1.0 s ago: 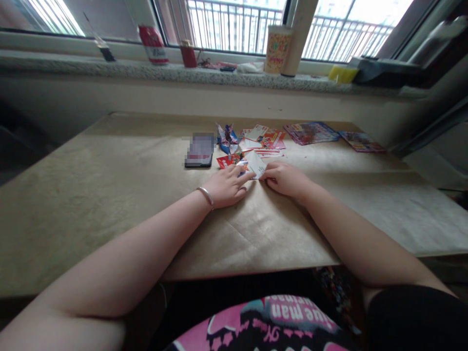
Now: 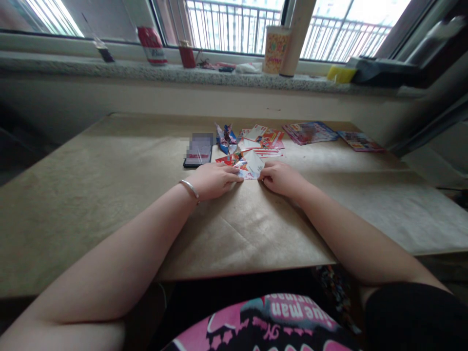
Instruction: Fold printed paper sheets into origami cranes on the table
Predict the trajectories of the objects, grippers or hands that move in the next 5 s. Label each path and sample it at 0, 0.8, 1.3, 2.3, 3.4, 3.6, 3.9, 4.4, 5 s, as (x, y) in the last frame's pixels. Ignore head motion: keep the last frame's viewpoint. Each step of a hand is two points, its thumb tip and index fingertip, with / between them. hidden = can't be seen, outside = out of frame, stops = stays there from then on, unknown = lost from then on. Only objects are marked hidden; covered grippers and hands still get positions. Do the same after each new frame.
left hand: (234, 181)/(243, 182) (228, 180)/(229, 178) (234, 176)/(227, 180) (243, 178)/(239, 180) (242, 176)/(239, 179) (245, 177)/(241, 179) (247, 180)/(242, 181) (242, 177)/(238, 180) (241, 181)/(243, 178)
right hand: (265, 179)/(259, 182) (265, 179)/(259, 182) (256, 179)/(254, 178) (261, 178)/(259, 179) (260, 178)/(259, 177) (255, 179)/(255, 180) (252, 182)/(251, 183) (265, 179)/(265, 181) (262, 184)/(259, 185)

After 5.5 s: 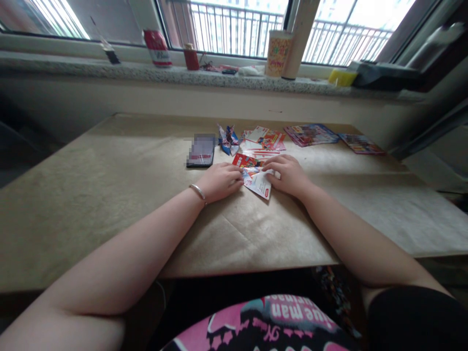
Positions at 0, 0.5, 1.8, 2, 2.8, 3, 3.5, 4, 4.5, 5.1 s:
partly folded printed paper sheet: (254, 177) (252, 177) (253, 171) (254, 169) (260, 172) (260, 172) (259, 173) (265, 175) (271, 177) (260, 180)
left hand: (244, 183)/(243, 182) (248, 186)/(249, 178) (239, 181)/(236, 181) (239, 180)/(235, 181) (245, 191)/(254, 181) (246, 193)/(256, 184) (242, 189)/(251, 186) (245, 192)/(251, 179) (246, 193)/(254, 184) (248, 195)/(257, 186)
right hand: (267, 174)/(262, 173) (261, 184)/(256, 174) (262, 191)/(259, 182) (266, 188)/(263, 184) (264, 176)/(270, 183) (263, 178)/(268, 184) (263, 178)/(270, 185) (268, 173)/(273, 180) (274, 175)/(282, 181) (260, 181)/(265, 180)

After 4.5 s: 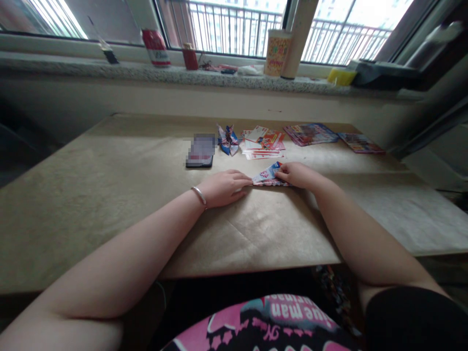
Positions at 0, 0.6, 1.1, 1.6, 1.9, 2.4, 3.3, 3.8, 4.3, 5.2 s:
partly folded printed paper sheet: (271, 176) (260, 180) (265, 178) (262, 179) (260, 179) stops
left hand: (246, 193)/(254, 184) (247, 195)/(257, 186) (247, 193)/(255, 185) (245, 190)/(250, 183) (246, 191)/(250, 185) (245, 191)/(250, 184) (244, 186)/(245, 184) (237, 185)/(240, 185) (241, 186)/(250, 184) (242, 185)/(248, 184)
right hand: (273, 175)/(281, 181) (260, 181)/(264, 180) (261, 179)/(265, 180) (258, 178)/(261, 181) (259, 179)/(263, 181) (259, 179)/(262, 181) (258, 178)/(262, 178) (258, 179)/(262, 179) stops

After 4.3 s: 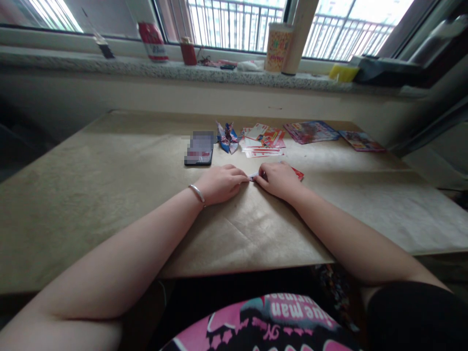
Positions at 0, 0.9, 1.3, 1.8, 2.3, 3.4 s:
partly folded printed paper sheet: (257, 177) (257, 177) (255, 176) (256, 175) (257, 164) (256, 162)
left hand: (240, 185)/(250, 182) (242, 184)/(248, 182) (235, 180)/(240, 182) (242, 183)/(246, 183) (243, 187)/(247, 185) (244, 188)/(253, 186)

